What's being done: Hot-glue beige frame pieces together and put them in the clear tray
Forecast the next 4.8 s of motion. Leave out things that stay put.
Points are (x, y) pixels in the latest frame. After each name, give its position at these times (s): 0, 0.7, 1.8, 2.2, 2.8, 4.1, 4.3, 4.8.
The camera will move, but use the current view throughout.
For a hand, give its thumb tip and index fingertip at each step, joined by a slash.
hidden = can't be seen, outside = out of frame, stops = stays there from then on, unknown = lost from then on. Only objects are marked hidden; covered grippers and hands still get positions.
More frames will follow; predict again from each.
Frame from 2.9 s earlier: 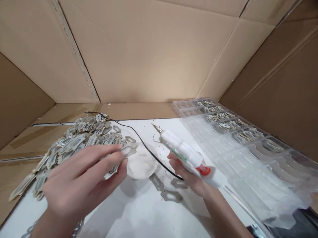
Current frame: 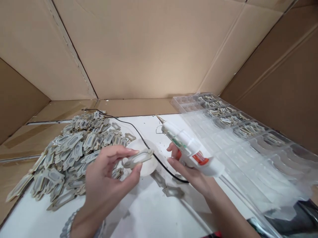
white hot glue gun: (190, 147) (188, 144) (194, 137) (183, 146) (179, 168) (163, 180) stops
beige frame piece: (138, 159) (159, 168) (140, 166) (151, 173) (119, 150) stops
left hand: (137, 162)/(130, 153) (158, 171)/(141, 163) (142, 175)/(137, 150) (154, 177)/(143, 168) (119, 155)/(119, 157) (122, 155)/(122, 160) (122, 155)/(122, 160) (121, 155)/(123, 157)
right hand: (166, 158)/(171, 156) (168, 168)/(174, 162) (178, 153)/(179, 157) (165, 166)/(171, 169) (165, 167)/(168, 172) (164, 175)/(166, 182) stops

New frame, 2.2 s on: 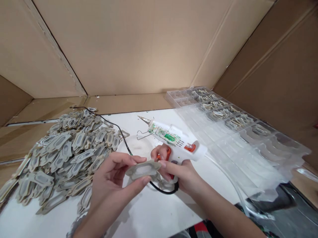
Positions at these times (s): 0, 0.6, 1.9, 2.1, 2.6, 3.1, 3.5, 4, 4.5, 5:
white hot glue gun: (175, 141) (172, 163) (156, 176) (156, 176) (156, 176) (158, 175) (164, 160) (173, 143) stops
beige frame piece: (143, 170) (108, 148) (109, 151) (109, 151) (108, 150) (108, 150) (110, 149) (91, 175) (105, 182) hidden
left hand: (147, 173)/(134, 166) (108, 154)/(109, 156) (113, 154)/(112, 159) (113, 154)/(112, 159) (112, 154)/(113, 156) (110, 154)/(112, 156) (113, 156)/(116, 159) (102, 169)/(91, 169) (114, 180)/(113, 175) (140, 183)/(156, 173)
right hand: (157, 162)/(164, 164) (158, 162)/(161, 168) (157, 170)/(159, 177) (157, 169)/(159, 177) (157, 170)/(160, 178) (157, 173)/(161, 180) (154, 166)/(165, 172) (160, 149)/(174, 157) stops

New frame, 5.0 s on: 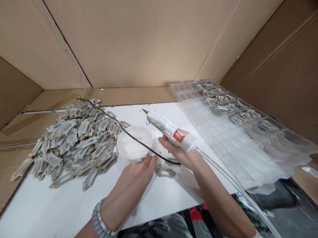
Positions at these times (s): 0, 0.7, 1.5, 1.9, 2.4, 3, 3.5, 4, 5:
white hot glue gun: (171, 132) (174, 137) (164, 163) (164, 163) (160, 162) (159, 162) (160, 161) (160, 150) (177, 131)
beige frame piece: (154, 162) (116, 139) (108, 135) (108, 135) (107, 137) (108, 136) (108, 136) (108, 136) (150, 155)
left hand: (139, 169)/(154, 161) (115, 143)/(116, 144) (109, 141)/(109, 143) (108, 142)/(112, 143) (108, 142)/(112, 144) (110, 142)/(114, 144) (109, 141)/(114, 144) (111, 141)/(114, 144) (141, 156)/(129, 147)
right hand: (157, 137)/(169, 144) (157, 142)/(172, 149) (157, 160)/(164, 166) (157, 161)/(164, 167) (153, 161)/(162, 165) (156, 161)/(165, 165) (157, 161)/(166, 165) (157, 154)/(166, 158) (160, 156)/(155, 147)

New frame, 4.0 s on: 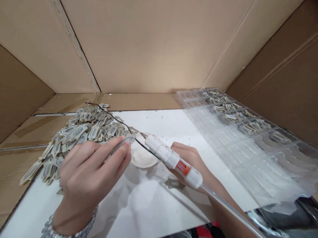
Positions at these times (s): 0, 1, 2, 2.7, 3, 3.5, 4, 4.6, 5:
white hot glue gun: (172, 159) (194, 141) (212, 136) (182, 147) (186, 146) (191, 163) (171, 179) (168, 176) (168, 175)
beige frame piece: (123, 143) (167, 165) (155, 185) (153, 173) (157, 173) (123, 152) (122, 145) stops
left hand: (124, 148)/(129, 151) (158, 166)/(144, 155) (150, 190)/(151, 157) (159, 176)/(139, 170) (162, 176)/(148, 163) (124, 160)/(128, 154) (122, 157)/(126, 153) (125, 152)/(127, 153) (125, 153)/(126, 153)
right hand: (169, 162)/(179, 168) (179, 167)/(169, 156) (200, 162)/(185, 155) (162, 182)/(155, 162) (164, 181)/(160, 163) (167, 169)/(173, 170) (165, 168)/(164, 178) (166, 168)/(169, 177) (166, 170)/(171, 178)

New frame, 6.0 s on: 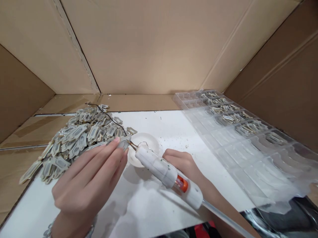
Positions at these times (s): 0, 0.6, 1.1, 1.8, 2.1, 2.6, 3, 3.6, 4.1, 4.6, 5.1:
white hot glue gun: (167, 175) (173, 151) (172, 150) (173, 146) (177, 145) (176, 158) (165, 168) stops
beige frame piece: (121, 144) (101, 159) (99, 165) hidden hidden hidden hidden hidden hidden hidden hidden
beige frame piece: (174, 184) (174, 184) (174, 184) (174, 183) (171, 183) (126, 143) (122, 143) (118, 143) stops
left hand: (122, 155)/(123, 154) (103, 160)/(98, 154) (98, 164)/(98, 160) (164, 189)/(176, 183) (164, 183)/(172, 185) (126, 145)/(127, 148) (124, 147)/(125, 148) (120, 146)/(123, 150) stops
right hand: (162, 171)/(172, 178) (162, 158)/(178, 164) (161, 156)/(179, 162) (165, 152)/(179, 159) (167, 150)/(180, 157) (164, 162)/(177, 168) (165, 169)/(171, 173) (164, 170)/(168, 174) (165, 170)/(167, 175) (165, 170)/(169, 174) (165, 171)/(172, 174)

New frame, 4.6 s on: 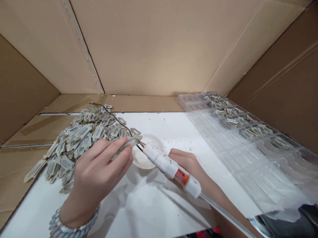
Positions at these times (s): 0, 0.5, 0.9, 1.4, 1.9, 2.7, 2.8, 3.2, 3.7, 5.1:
white hot glue gun: (170, 168) (171, 168) (176, 157) (187, 147) (197, 140) (199, 140) (200, 141) (184, 163) (178, 170) (178, 172)
beige frame piece: (128, 144) (128, 144) (130, 147) (164, 163) (180, 172) (171, 185) (165, 180) (124, 164) (122, 166) (126, 163)
left hand: (128, 147)/(132, 152) (127, 148)/(130, 152) (127, 146)/(131, 145) (158, 169)/(150, 153) (169, 167)/(190, 186) (163, 196)/(162, 162) (159, 190)/(154, 159) (130, 163)/(115, 161) (127, 168)/(122, 160) (127, 166)/(131, 168)
right hand: (171, 173)/(176, 177) (171, 173)/(179, 177) (168, 159)/(180, 166) (165, 168)/(162, 157) (193, 172)/(176, 160) (193, 166)/(178, 162) (193, 166)/(179, 162) (170, 185)/(178, 178) (165, 185)/(179, 184) (165, 185)/(180, 186)

